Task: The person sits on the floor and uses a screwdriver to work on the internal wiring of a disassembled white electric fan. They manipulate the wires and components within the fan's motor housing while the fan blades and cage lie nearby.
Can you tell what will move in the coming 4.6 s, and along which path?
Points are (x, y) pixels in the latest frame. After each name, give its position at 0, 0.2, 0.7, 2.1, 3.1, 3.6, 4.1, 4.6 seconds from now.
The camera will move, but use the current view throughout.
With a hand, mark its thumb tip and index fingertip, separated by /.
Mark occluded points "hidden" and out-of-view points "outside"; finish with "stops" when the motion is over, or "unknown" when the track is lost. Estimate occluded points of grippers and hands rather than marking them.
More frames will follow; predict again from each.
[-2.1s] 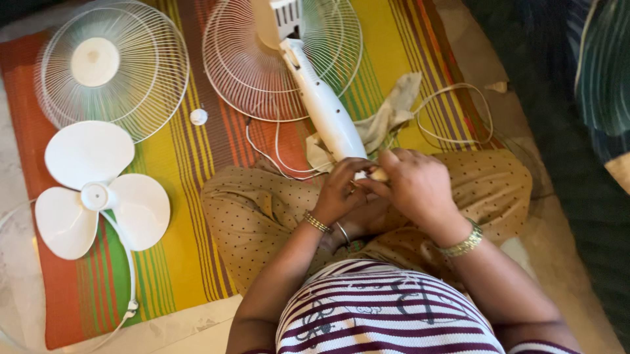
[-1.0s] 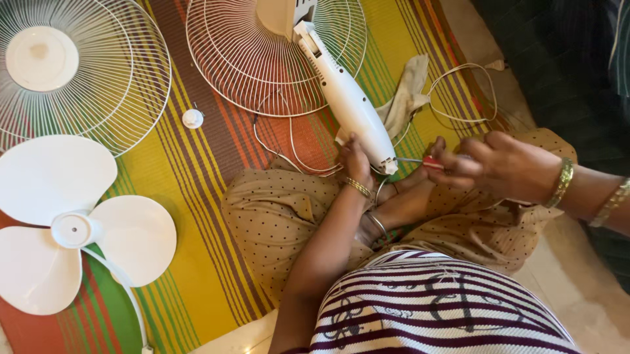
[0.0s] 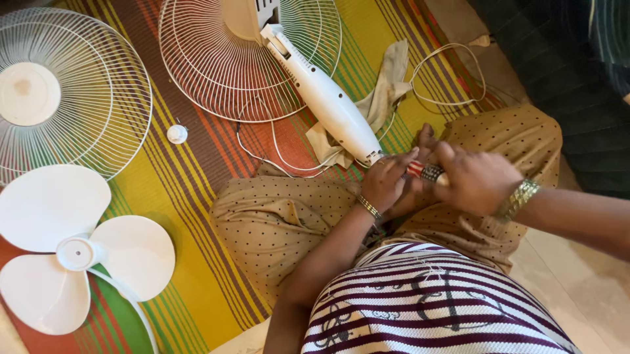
screwdriver with stars-and-stripes handle: (415, 169) (413, 161) (417, 186) (413, 180) (391, 155) (395, 161) (396, 159) (411, 159)
left hand: (402, 171)/(417, 148) (393, 172)/(413, 147) (412, 184)/(425, 165) (414, 192)/(415, 172) (388, 167)/(391, 144) (375, 167)/(396, 146) (381, 169)/(390, 148) (337, 139)/(332, 124)
right hand: (423, 185)/(445, 169) (452, 190)/(416, 173) (417, 172)/(420, 189) (424, 211)/(408, 182) (393, 168)/(424, 157) (426, 178)/(408, 163) (401, 175)/(415, 143) (419, 180)/(419, 154)

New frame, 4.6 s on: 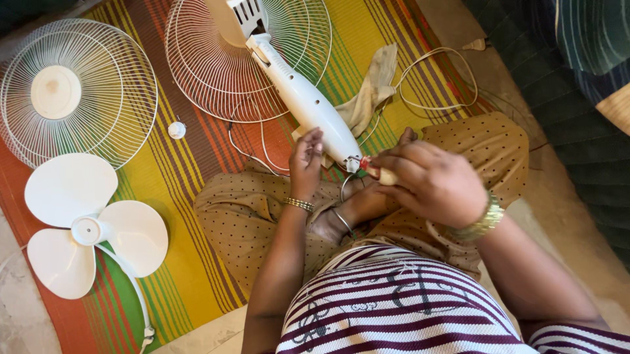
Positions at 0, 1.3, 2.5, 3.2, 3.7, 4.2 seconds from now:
screwdriver with stars-and-stripes handle: (370, 167) (426, 163) (380, 183) (362, 186) (362, 175) (375, 177)
left hand: (323, 144)/(319, 129) (301, 144)/(295, 137) (307, 144)/(304, 135) (307, 145)/(304, 135) (357, 172)/(351, 145) (378, 184)/(374, 163)
right hand: (378, 188)/(377, 163) (471, 163)/(481, 149) (399, 210)/(401, 188) (376, 220)/(367, 199) (391, 203)/(367, 179) (376, 197)/(380, 165)

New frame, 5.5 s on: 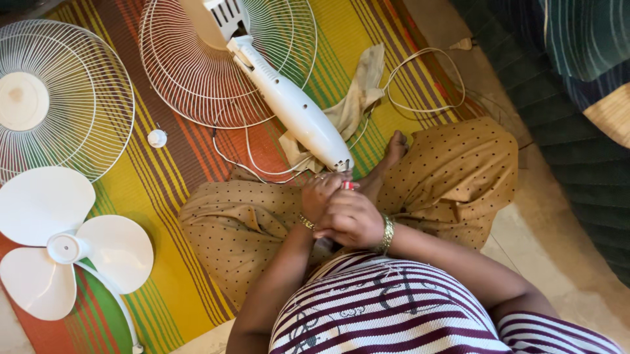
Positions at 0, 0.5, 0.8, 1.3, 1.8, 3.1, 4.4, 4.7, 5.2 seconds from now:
screwdriver with stars-and-stripes handle: (348, 185) (328, 190) (334, 188) (336, 181) (338, 177) (340, 186) (336, 211) (339, 183) (336, 178)
left hand: (347, 194)/(348, 168) (331, 217)/(317, 193) (329, 204)/(329, 185) (333, 201)/(329, 188) (333, 192)/(331, 179) (341, 186)/(342, 173) (337, 204)/(337, 181) (342, 191)/(337, 175) (344, 190)/(337, 177)
right hand: (314, 238)/(320, 225) (310, 232)/(313, 214) (324, 234)/(316, 221) (328, 228)/(314, 214) (327, 225)/(317, 208) (322, 222)/(320, 214) (313, 233)/(321, 224) (310, 223)/(307, 220) (312, 223)/(313, 209)

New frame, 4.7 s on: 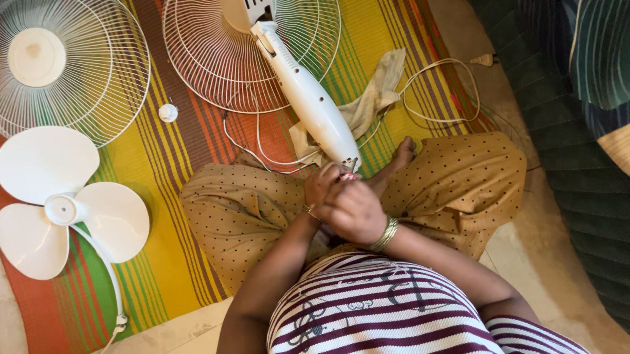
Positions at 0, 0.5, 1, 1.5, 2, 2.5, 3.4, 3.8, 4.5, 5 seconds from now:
screwdriver with stars-and-stripes handle: (350, 177) (348, 171) (360, 180) (365, 177) (382, 161) (394, 151) (419, 130) (424, 159) (415, 153) (420, 154)
white fan body with motor and rear grille: (282, 61) (282, 61) (282, 61) (294, 55) (300, 57) (288, 54) (301, 58) (288, 47) (298, 43) (314, 32)
left hand: (351, 186)/(348, 169) (353, 185)/(347, 172) (318, 133)/(329, 149) (340, 134)/(352, 135) (352, 142)/(356, 133) (351, 156)/(342, 133) (398, 147)/(398, 128) (357, 105)/(320, 71) (292, 37)/(271, 40) (309, 8)/(296, 20)
right hand: (318, 212)/(316, 208) (319, 211)/(323, 197) (377, 209)/(370, 189) (370, 204)/(370, 190) (383, 170)/(396, 154) (419, 176)/(405, 153) (409, 158)/(422, 146) (432, 182)/(419, 167) (428, 179)/(426, 162) (438, 179)/(438, 170)

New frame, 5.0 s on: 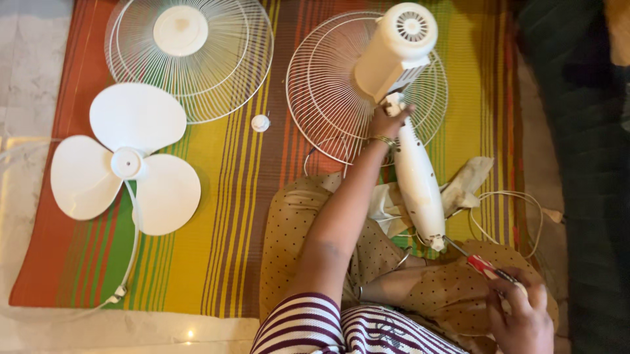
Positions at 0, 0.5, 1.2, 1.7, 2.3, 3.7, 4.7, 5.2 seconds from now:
screwdriver with stars-and-stripes handle: (479, 265) (465, 274) (450, 237) (452, 235) (448, 213) (448, 213) (445, 228) (459, 210)
white fan body with motor and rear grille: (401, 124) (399, 122) (397, 98) (387, 100) (378, 94) (390, 103) (395, 107) (395, 107)
left hand: (415, 108)/(393, 110) (416, 121)/(384, 108) (410, 90)/(383, 82) (398, 90)/(373, 85) (397, 119)/(362, 96) (434, 208)/(433, 202) (445, 241)/(453, 213) (445, 213)/(451, 202)
right hand: (491, 294)/(494, 286) (476, 298)/(473, 298) (454, 263)/(446, 257) (454, 263)/(444, 255) (444, 228)/(459, 217) (458, 223)/(466, 215) (444, 226)/(448, 232) (475, 202)/(471, 208)

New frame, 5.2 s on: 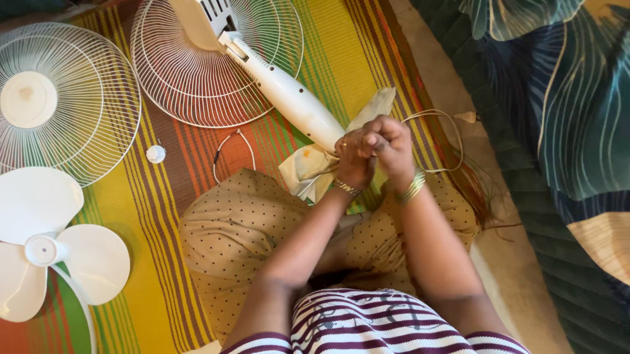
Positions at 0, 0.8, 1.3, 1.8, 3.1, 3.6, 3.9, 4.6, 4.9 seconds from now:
screwdriver with stars-and-stripes handle: (372, 146) (371, 150) (366, 142) (357, 159) (286, 191) (262, 195) (263, 193) (255, 194) (250, 194)
left hand: (372, 151)/(371, 138) (363, 154)/(363, 137) (359, 150)/(362, 131) (351, 153)/(352, 143) (315, 166)/(300, 172) (289, 173)/(275, 181) (292, 173)/(278, 182) (282, 172)/(268, 183) (278, 167)/(267, 179)
right hand: (370, 136)/(373, 141) (370, 142)/(372, 145) (348, 144)/(352, 135) (350, 159)/(349, 155) (325, 192)/(323, 187) (352, 151)/(345, 150) (353, 153)/(349, 155) (351, 154)/(345, 153) (366, 134)/(363, 132)

